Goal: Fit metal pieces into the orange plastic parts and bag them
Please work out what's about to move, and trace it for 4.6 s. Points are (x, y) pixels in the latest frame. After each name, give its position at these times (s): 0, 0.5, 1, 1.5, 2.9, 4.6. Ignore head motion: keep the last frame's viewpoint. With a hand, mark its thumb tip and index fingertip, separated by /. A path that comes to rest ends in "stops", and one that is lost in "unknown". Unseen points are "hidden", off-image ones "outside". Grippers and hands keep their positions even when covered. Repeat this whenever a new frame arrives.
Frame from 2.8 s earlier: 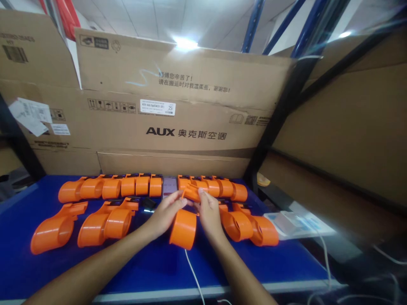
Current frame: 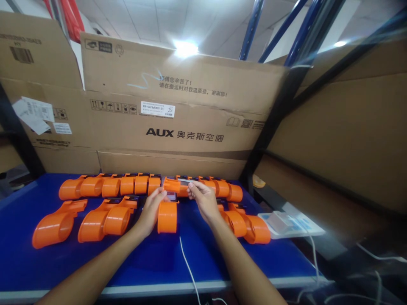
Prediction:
orange plastic tape dispenser: hidden (172, 215) (159, 205) (148, 195) (168, 209) (162, 219)
thin metal blade: (184, 180) (178, 183) (167, 175) (155, 165) (170, 176) (166, 179)
small black plastic piece: hidden hidden hidden hidden (180, 181) (166, 185)
right hand: (189, 184)/(187, 184) (187, 192)/(181, 183) (180, 197)/(173, 183) (152, 222)/(149, 215) (186, 184)/(186, 176) unknown

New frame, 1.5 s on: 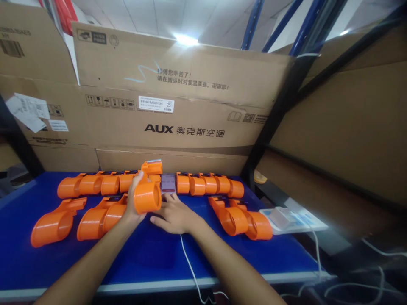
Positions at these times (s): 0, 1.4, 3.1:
orange plastic tape dispenser: (148, 192) (169, 206) (162, 216)
thin metal blade: (154, 162) (170, 173) (166, 177)
small black plastic piece: hidden (180, 178) (166, 183)
left hand: (143, 171)/(146, 179) (165, 184)/(164, 183) (167, 187)/(164, 186)
right hand: (152, 220)/(149, 212) (186, 181)/(186, 173) unknown

